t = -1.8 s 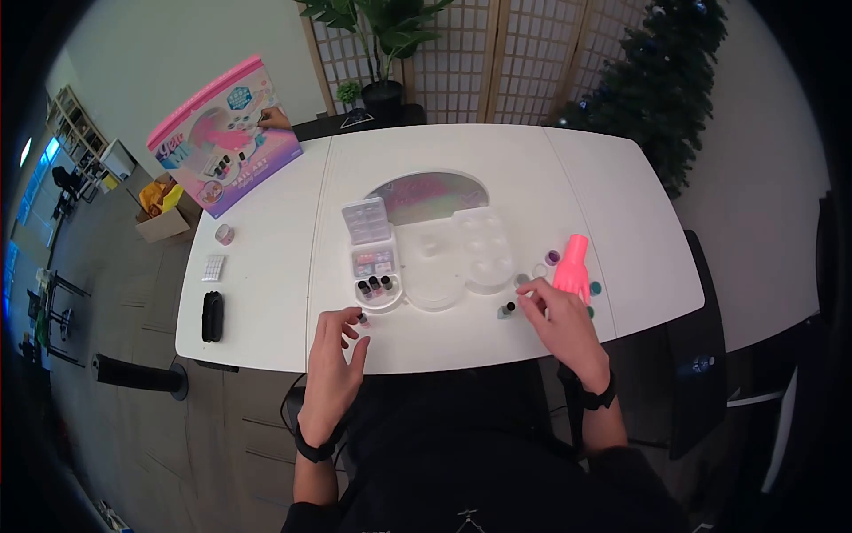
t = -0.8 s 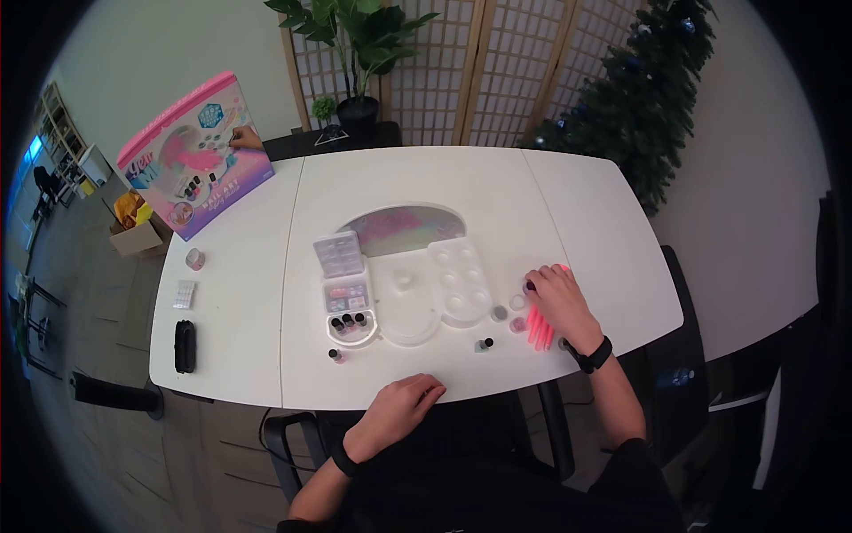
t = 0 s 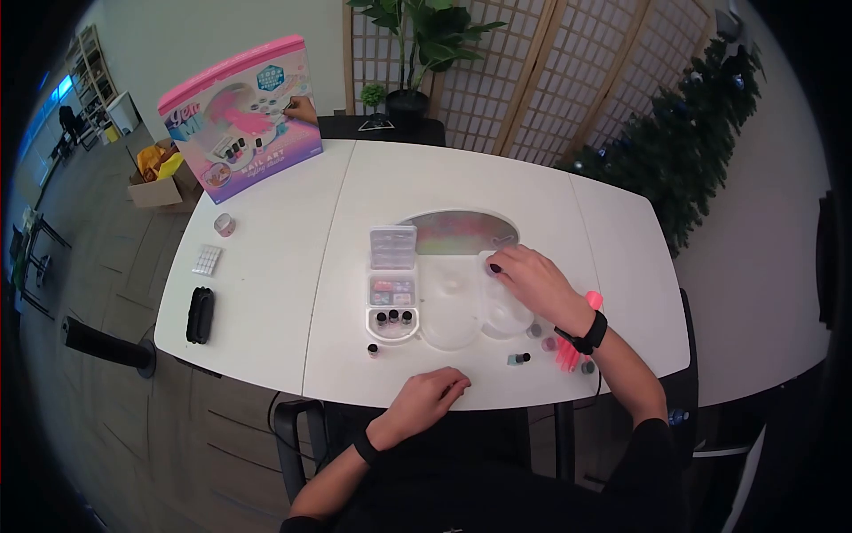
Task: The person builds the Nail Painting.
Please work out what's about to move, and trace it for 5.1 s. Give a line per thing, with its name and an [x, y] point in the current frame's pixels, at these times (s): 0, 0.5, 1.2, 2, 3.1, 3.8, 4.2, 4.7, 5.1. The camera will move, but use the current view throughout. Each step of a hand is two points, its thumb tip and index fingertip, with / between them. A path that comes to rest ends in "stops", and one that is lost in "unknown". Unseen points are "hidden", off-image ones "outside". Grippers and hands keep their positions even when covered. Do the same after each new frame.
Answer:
green glitter jar: [587, 366] [587, 366] [587, 366] [587, 366] [584, 320] [518, 266] stops
left hand: [464, 384]/[465, 381] [464, 383]/[465, 380] [464, 384]/[466, 378] [456, 369]/[466, 354] [451, 372]/[462, 365] [450, 377]/[459, 370] stops
right hand: [502, 274]/[496, 265] [498, 271]/[496, 266] [521, 287]/[494, 269] [615, 336]/[610, 330] [590, 329]/[587, 314] [525, 275]/[520, 264] [523, 271]/[518, 258] [521, 277]/[518, 265] [552, 295]/[552, 283]

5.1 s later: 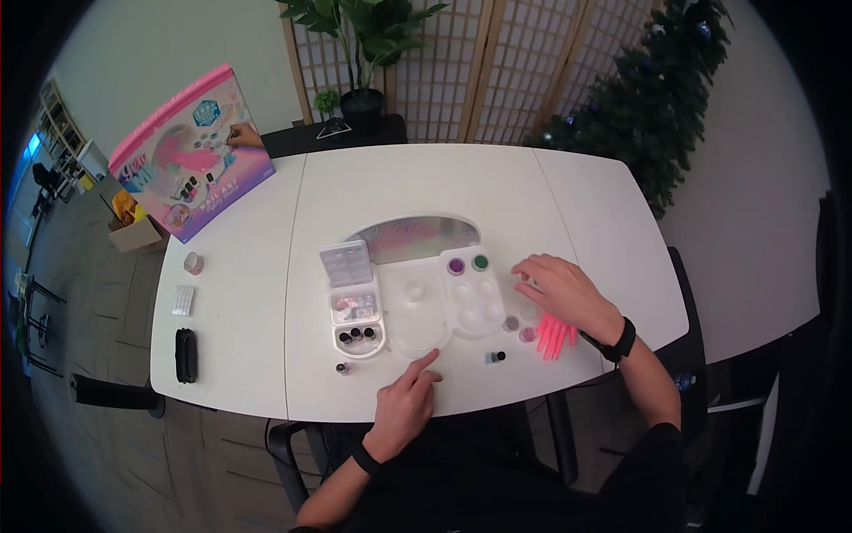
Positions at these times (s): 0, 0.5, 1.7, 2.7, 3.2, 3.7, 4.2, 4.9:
pink glitter jar: [527, 334] [528, 334] [461, 292] stops
teal glitter jar: hidden hidden hidden [585, 327] [564, 304] [490, 291] stops
right hand: [521, 288]/[520, 275] [530, 342]/[532, 333] [464, 300]/[466, 294] [586, 334]/[587, 322] [571, 309]/[566, 298] [496, 300]/[492, 288] [494, 300]/[491, 288] [522, 329]/[522, 317]

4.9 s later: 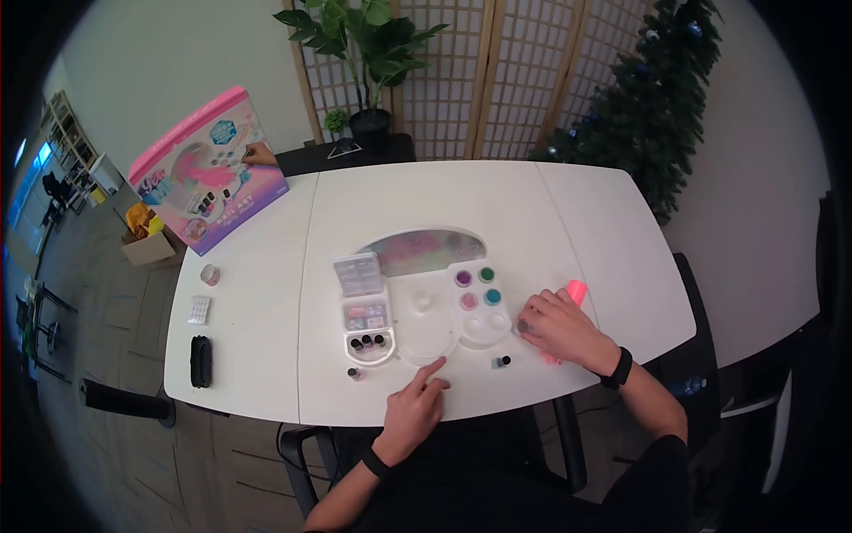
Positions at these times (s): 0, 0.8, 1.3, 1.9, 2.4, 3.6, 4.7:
silver glitter jar: [523, 325] [474, 325] [474, 325] [474, 325] [474, 325] [474, 325] hidden
white glitter jar: [534, 318] [534, 318] [534, 318] [516, 314] [498, 319] [497, 320] hidden
pink practice hand: [570, 298] [570, 298] [570, 298] [570, 298] [570, 298] [565, 312] [404, 318]
left hand: [436, 394]/[442, 388] [436, 394]/[442, 388] [436, 394]/[443, 388] [436, 394]/[442, 388] [436, 394]/[442, 388] [435, 391]/[444, 389] [409, 339]/[412, 312]
right hand: [527, 334]/[526, 323] [479, 334]/[476, 320] [532, 314]/[531, 295] [520, 324]/[519, 309] [504, 329]/[503, 315] [575, 327]/[574, 302] [450, 315]/[443, 286]

